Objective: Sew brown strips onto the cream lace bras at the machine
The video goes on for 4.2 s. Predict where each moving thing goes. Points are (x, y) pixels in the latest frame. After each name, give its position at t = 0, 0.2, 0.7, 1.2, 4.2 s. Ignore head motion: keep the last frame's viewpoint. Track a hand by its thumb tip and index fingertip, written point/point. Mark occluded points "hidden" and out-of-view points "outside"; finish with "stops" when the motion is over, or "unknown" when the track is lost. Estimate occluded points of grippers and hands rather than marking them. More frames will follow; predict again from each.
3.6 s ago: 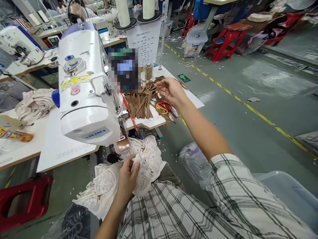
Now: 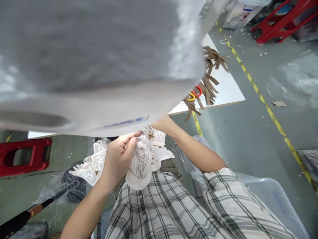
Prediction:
cream lace bra: (141, 163) (141, 158) (139, 156) (137, 155) (144, 145)
left hand: (134, 138)/(139, 134) (133, 142)/(137, 135) (128, 143)/(133, 138) (125, 143)/(129, 137) (139, 146)/(131, 132)
right hand: (136, 112)/(141, 115) (137, 112)/(138, 113) (136, 114)/(135, 114) (135, 114)/(135, 114) (138, 111)/(136, 111)

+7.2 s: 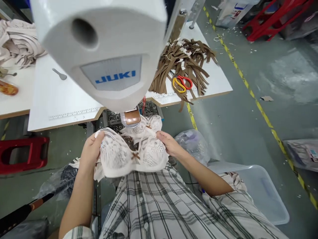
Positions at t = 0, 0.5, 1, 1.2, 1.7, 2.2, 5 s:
cream lace bra: (133, 155) (149, 150) (147, 153) (147, 154) (147, 158) (143, 159) (137, 136)
brown fabric strip: hidden hidden hidden (167, 75) (160, 120) (144, 131) hidden
left hand: (108, 133)/(108, 134) (148, 137)/(146, 143) (142, 137)/(136, 146) (140, 137)/(136, 147) (140, 140)/(139, 141) (144, 144)/(140, 153) (129, 121)/(134, 117)
right hand: (155, 136)/(153, 143) (159, 90)/(160, 94) (168, 64)/(169, 67) (169, 67)/(168, 69) (155, 110)/(159, 119) (145, 125)/(140, 130) unknown

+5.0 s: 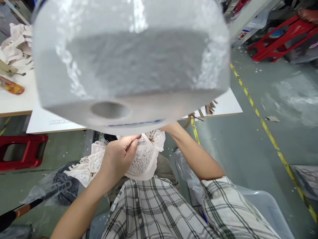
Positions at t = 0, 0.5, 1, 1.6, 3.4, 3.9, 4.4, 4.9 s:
cream lace bra: (142, 159) (142, 160) (145, 158) (149, 156) (150, 148) (153, 148) (155, 148) (146, 148)
left hand: (136, 140)/(140, 135) (135, 140)/(141, 136) (136, 142)/(140, 137) (135, 144)/(139, 138) (144, 147)/(143, 133) (145, 146)/(144, 131) (145, 147)/(144, 132) (127, 138)/(128, 135)

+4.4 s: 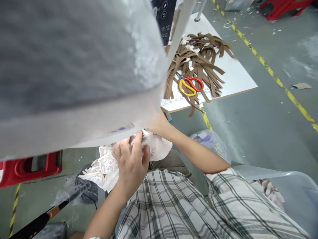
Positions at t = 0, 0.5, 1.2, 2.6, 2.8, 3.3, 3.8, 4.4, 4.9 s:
cream lace bra: (155, 146) (146, 148) (141, 148) (171, 169) (169, 173) (175, 188) (160, 138) (111, 173) (103, 171)
cream lace bra: (155, 134) (155, 134) (155, 134) (155, 134) (155, 134) (155, 134) (155, 134) (155, 134) (166, 175)
brown fabric strip: hidden hidden (144, 129) (139, 176) (136, 182) (159, 147) (199, 113) hidden hidden
left hand: (145, 146)/(141, 132) (124, 140)/(127, 136) (117, 139)/(123, 139) (126, 190)/(132, 207) (129, 202)/(132, 214) (167, 196)/(158, 165) (124, 146)/(128, 141) (98, 188)/(100, 195) (143, 162)/(149, 162)

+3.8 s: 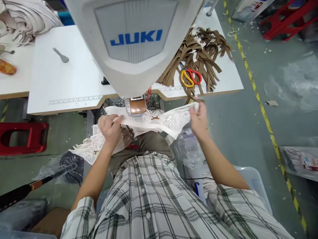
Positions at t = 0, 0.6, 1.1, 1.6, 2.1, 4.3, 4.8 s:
cream lace bra: (155, 119) (104, 146) (96, 137) stops
cream lace bra: (149, 119) (149, 119) (154, 153) (151, 144) (145, 140) (141, 139) (140, 139)
left hand: (120, 121)/(124, 118) (90, 158)/(91, 165) (141, 129)/(144, 133) (151, 126)/(146, 134) (140, 123)/(144, 125) (135, 107)/(139, 104) (136, 105)/(140, 104)
right hand: (185, 108)/(186, 101) (132, 139)/(131, 136) (154, 150)/(155, 154) (158, 58)/(160, 56) (164, 95)/(159, 98) unknown

